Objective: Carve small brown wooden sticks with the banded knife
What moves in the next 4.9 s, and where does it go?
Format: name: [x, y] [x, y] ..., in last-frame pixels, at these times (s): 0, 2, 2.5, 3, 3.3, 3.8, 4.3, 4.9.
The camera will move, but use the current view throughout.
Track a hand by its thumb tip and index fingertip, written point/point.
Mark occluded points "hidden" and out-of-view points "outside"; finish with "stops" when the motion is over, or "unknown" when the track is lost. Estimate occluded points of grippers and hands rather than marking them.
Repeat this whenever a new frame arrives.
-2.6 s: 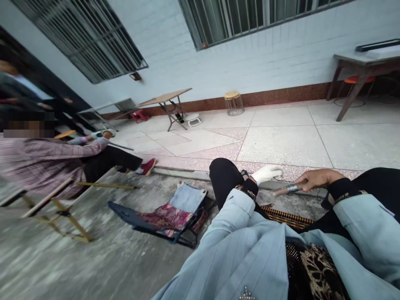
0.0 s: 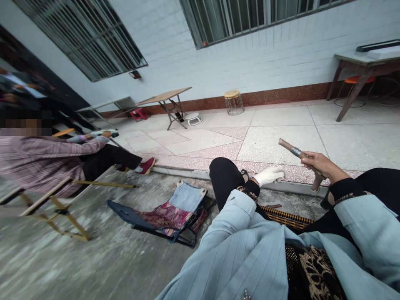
banded knife with wooden handle: [296, 152] [291, 169] [292, 165] [289, 166] [298, 151] [293, 181] [295, 153] [292, 176]
right hand: [300, 160]/[298, 153] [300, 176]/[289, 169] [299, 172]/[294, 166] [297, 174]/[287, 168] [299, 158]/[298, 152] [302, 185]/[300, 184] [300, 160]/[293, 156] [303, 182]/[295, 179]

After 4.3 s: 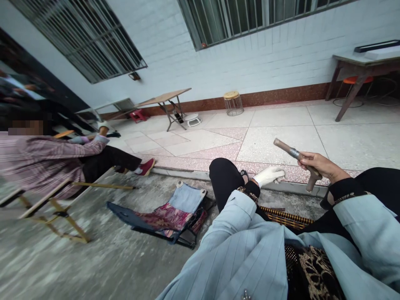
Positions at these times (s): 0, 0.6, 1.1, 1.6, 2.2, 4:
banded knife with wooden handle: [294, 153] [291, 177] [292, 151] [286, 164] [291, 143] hidden
small brown wooden stick: [277, 180] [277, 180] [277, 180] hidden hidden [277, 169]
left hand: [285, 173]/[286, 179] [284, 177]/[285, 182] [285, 173]/[285, 178] [280, 166]/[279, 168] [283, 164]/[280, 167] [284, 163]/[280, 165]
right hand: [299, 160]/[293, 156] [302, 182]/[294, 179] [296, 159]/[290, 153] [296, 168]/[288, 163] [296, 151]/[293, 144] unknown

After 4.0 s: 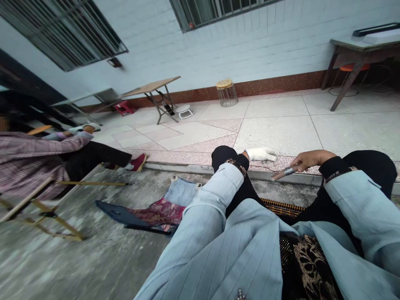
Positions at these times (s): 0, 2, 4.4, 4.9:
banded knife with wooden handle: hidden [286, 162] [289, 163] [286, 178]
left hand: [280, 155]/[275, 157] [280, 164]/[280, 165] unknown

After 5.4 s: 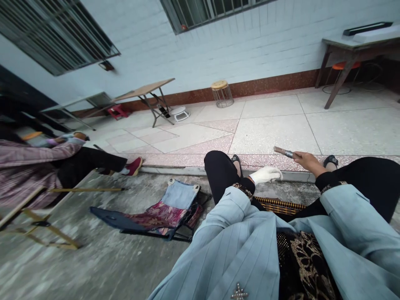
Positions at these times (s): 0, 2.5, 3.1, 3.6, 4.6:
banded knife with wooden handle: [289, 154] hidden [285, 155] [287, 180] [286, 179]

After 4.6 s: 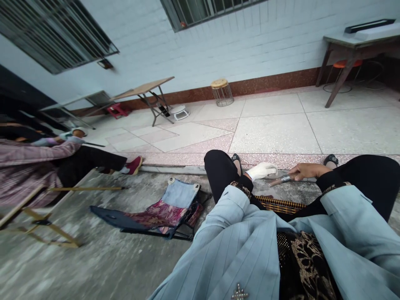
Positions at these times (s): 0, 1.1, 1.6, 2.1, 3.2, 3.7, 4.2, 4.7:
banded knife with wooden handle: [286, 178] [286, 177] [289, 154] hidden [286, 180] [284, 152] [286, 167] [285, 178]
right hand: [296, 181]/[288, 178] [295, 179]/[288, 176] [292, 159]/[289, 153] unknown

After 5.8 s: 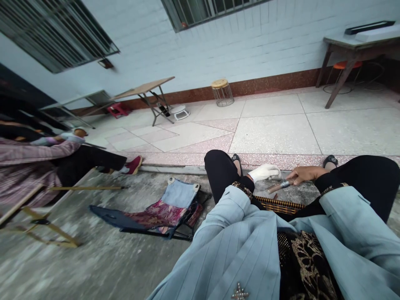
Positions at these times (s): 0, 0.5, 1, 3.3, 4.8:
banded knife with wooden handle: [285, 183] [286, 155] hidden [285, 174] [281, 179]
right hand: [295, 185]/[287, 182] [290, 162]/[287, 156] unknown

